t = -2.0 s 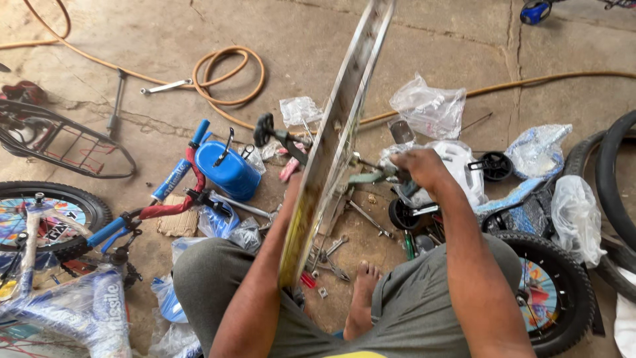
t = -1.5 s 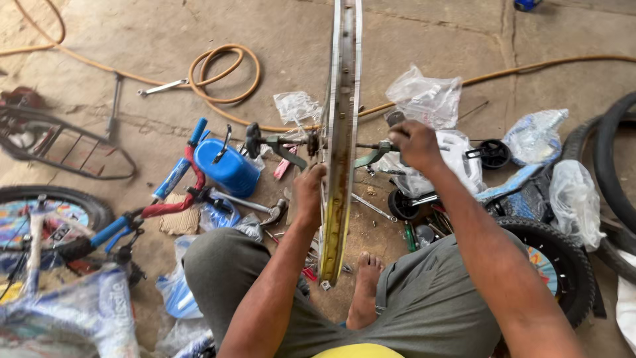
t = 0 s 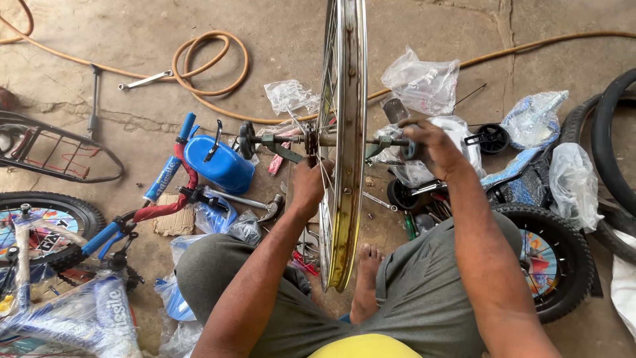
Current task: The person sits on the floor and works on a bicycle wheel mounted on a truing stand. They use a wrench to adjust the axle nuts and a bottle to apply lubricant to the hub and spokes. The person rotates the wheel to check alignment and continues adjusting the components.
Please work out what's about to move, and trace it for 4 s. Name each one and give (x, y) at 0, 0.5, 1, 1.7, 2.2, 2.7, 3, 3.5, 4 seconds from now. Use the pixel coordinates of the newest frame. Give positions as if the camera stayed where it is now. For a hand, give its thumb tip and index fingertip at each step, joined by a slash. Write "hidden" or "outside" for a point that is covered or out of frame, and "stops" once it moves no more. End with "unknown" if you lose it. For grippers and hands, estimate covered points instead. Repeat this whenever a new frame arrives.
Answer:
spoked metal bicycle wheel without tire: (341, 139) (346, 140) (355, 136) (349, 142) (337, 143) (320, 151) (348, 160) (368, 179) (376, 176)
left hand: (330, 165)/(324, 166) (308, 149)/(308, 143) (320, 142)/(314, 149) (317, 146)/(322, 147) (314, 148)/(321, 147) (314, 158)/(323, 167) (325, 168)/(325, 169) (330, 178)/(318, 156) (332, 160)/(323, 170)
right hand: (410, 129)/(401, 130) (415, 126)/(406, 123) (415, 118)/(412, 117) (421, 123)/(411, 143) (420, 137)/(417, 137) (431, 133)/(431, 125) (423, 136)/(421, 132) (378, 193)/(377, 180) (376, 189)/(375, 182)

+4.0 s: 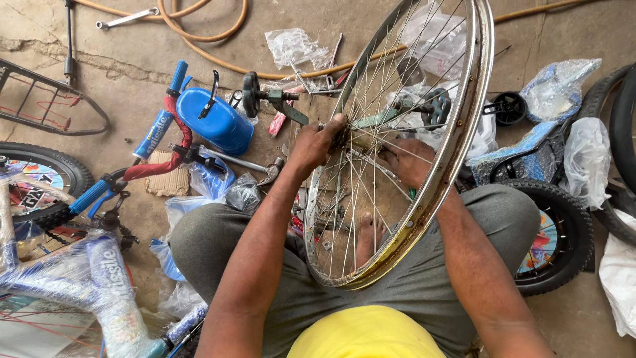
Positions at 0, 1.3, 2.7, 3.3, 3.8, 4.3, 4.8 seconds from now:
spoked metal bicycle wheel without tire: (386, 141) (367, 139) (363, 154) (345, 153) (353, 153) (335, 156) (363, 154)
left hand: (340, 121)/(328, 131) (330, 123)/(318, 114) (328, 153)/(324, 150) (320, 151)/(313, 155) (320, 140)/(320, 153) (300, 135)/(293, 139) (320, 143)/(318, 147)
right hand: (386, 155)/(384, 147) (370, 152)/(371, 146) (375, 157)/(371, 150) (369, 155)/(370, 153) (369, 156)/(363, 149) (359, 157)/(356, 152) (369, 158)/(369, 154)

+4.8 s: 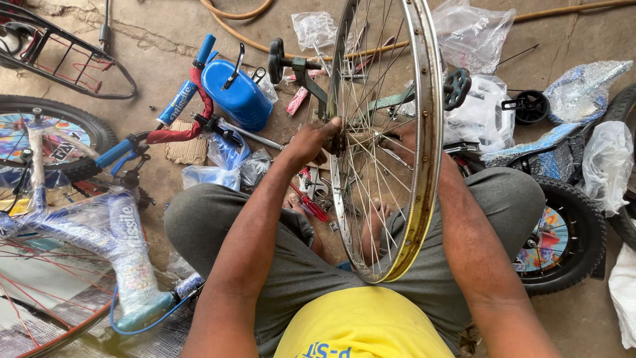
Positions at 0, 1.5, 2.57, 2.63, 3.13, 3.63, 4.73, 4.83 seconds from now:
spoked metal bicycle wheel without tire: (378, 137) (378, 128) (343, 139) (347, 145) (339, 141) (314, 125) (334, 129) (336, 132)
left hand: (337, 121)/(334, 128) (326, 125)/(322, 142) (310, 133)/(307, 130) (309, 135)/(306, 133) (307, 159)/(307, 148) (287, 114)/(292, 92) (351, 68)/(354, 70) (351, 81)/(354, 80)
right hand: (383, 142)/(384, 139) (387, 136)/(380, 131) (370, 148)/(372, 138) (373, 146)/(375, 139) (365, 145)/(365, 135) (383, 129)/(384, 120) (377, 119)/(378, 111) (373, 125)/(375, 117)

